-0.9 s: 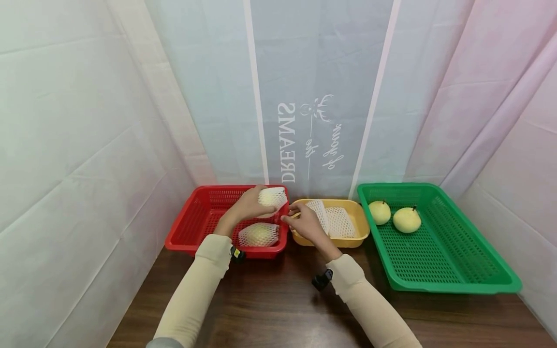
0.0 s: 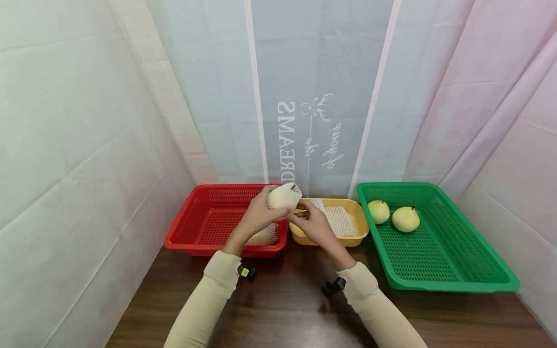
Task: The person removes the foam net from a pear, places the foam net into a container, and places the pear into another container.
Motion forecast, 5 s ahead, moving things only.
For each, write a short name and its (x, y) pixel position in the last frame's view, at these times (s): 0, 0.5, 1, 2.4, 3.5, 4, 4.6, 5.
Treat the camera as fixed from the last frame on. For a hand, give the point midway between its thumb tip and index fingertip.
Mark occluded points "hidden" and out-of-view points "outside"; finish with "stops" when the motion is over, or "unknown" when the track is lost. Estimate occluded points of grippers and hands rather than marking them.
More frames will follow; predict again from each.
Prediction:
yellow pear: (280, 200) (288, 204) (296, 209) (306, 220) (315, 235) (316, 243) (317, 249) (314, 254)
white foam net: (284, 198) (290, 202) (296, 208) (306, 221) (314, 237) (315, 245) (316, 251) (313, 255)
left hand: (291, 199) (297, 203) (303, 210) (311, 221) (319, 236) (320, 244) (321, 251) (321, 255)
right hand: (294, 208) (301, 210) (309, 213) (320, 223) (328, 238) (327, 246) (326, 251) (324, 255)

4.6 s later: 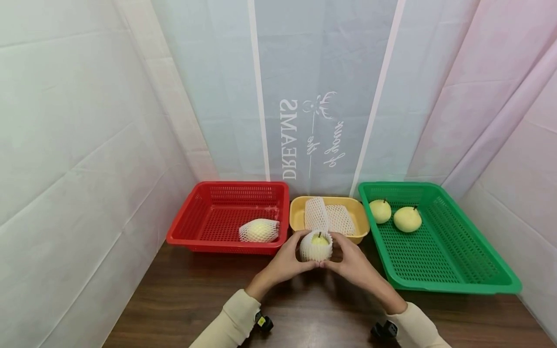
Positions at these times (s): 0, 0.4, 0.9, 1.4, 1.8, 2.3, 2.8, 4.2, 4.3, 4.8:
yellow pear: (317, 247) (314, 252) (312, 256) stops
white foam net: (316, 249) (314, 253) (311, 256) (310, 258) stops
left hand: (321, 249) (321, 253) (319, 257) (318, 259) (317, 259) (317, 259) (317, 260) (312, 261) stops
right hand: (326, 250) (324, 254) (323, 258) (322, 260) (321, 259) (321, 249) (320, 251) (317, 260) stops

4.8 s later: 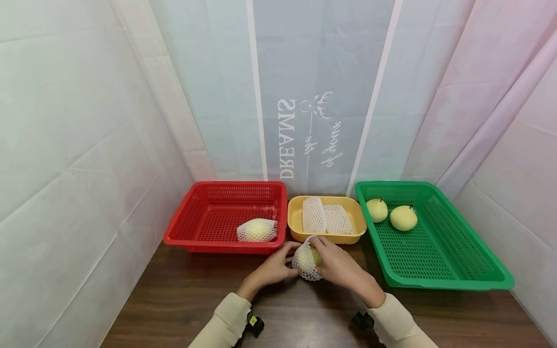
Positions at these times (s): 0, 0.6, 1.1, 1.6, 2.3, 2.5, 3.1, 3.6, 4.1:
yellow pear: (310, 258) (310, 258) (310, 258) (310, 258) (311, 255) (312, 254) (313, 252) stops

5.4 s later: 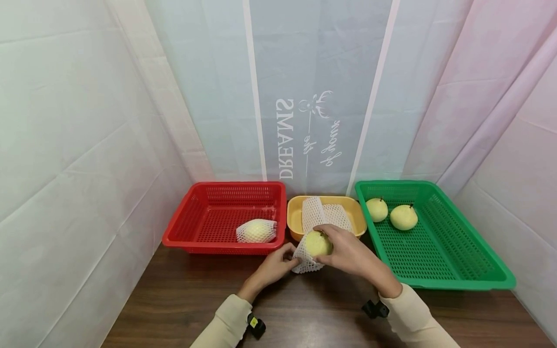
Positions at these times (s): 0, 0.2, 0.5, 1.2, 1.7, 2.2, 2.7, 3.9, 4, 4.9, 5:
yellow pear: (318, 244) (318, 243) (319, 241) (322, 236) (325, 232) (329, 228) (335, 224) (349, 215) (350, 215) (359, 212) (360, 212)
white foam net: (305, 256) (305, 256) (306, 256) (307, 254) (308, 252) (309, 251) (308, 249) (318, 244) (319, 242) (325, 234) (326, 233)
left hand: (305, 261) (305, 262) (305, 262) (304, 260) (304, 260) (303, 260) (301, 259) (314, 252) (315, 251) (321, 242) (322, 241)
right hand: (320, 247) (320, 246) (320, 244) (324, 237) (327, 233) (333, 227) (339, 223) (353, 214) (354, 214) (363, 210) (364, 209)

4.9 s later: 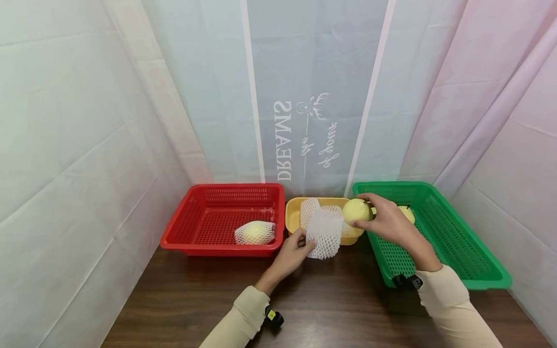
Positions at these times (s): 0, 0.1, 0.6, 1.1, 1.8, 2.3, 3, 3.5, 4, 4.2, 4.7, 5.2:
yellow pear: (357, 213) (358, 213) (364, 211) (370, 209) (378, 209) (380, 210) (380, 213) (381, 219) (382, 225) (383, 227) (383, 231) (383, 233)
white foam net: (324, 235) (324, 234) (326, 229) (327, 224) (330, 219) (333, 214) (333, 210) (334, 208) (334, 208) (334, 208) (335, 210) (335, 213)
left hand: (319, 243) (320, 242) (321, 238) (322, 234) (326, 229) (328, 224) (329, 219) stops
right hand: (360, 211) (362, 210) (367, 209) (373, 207) (382, 205) (385, 206) (385, 211) (386, 216) (386, 224) (386, 226) (386, 231) (386, 233)

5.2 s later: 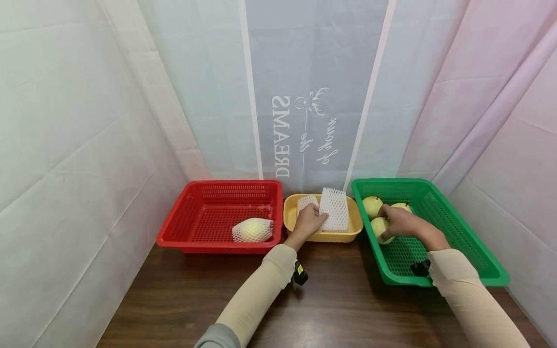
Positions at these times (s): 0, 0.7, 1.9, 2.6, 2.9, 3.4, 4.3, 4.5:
right hand: (385, 230) (384, 232) (385, 232) (385, 228) (383, 222) (381, 216) (373, 211) (369, 212)

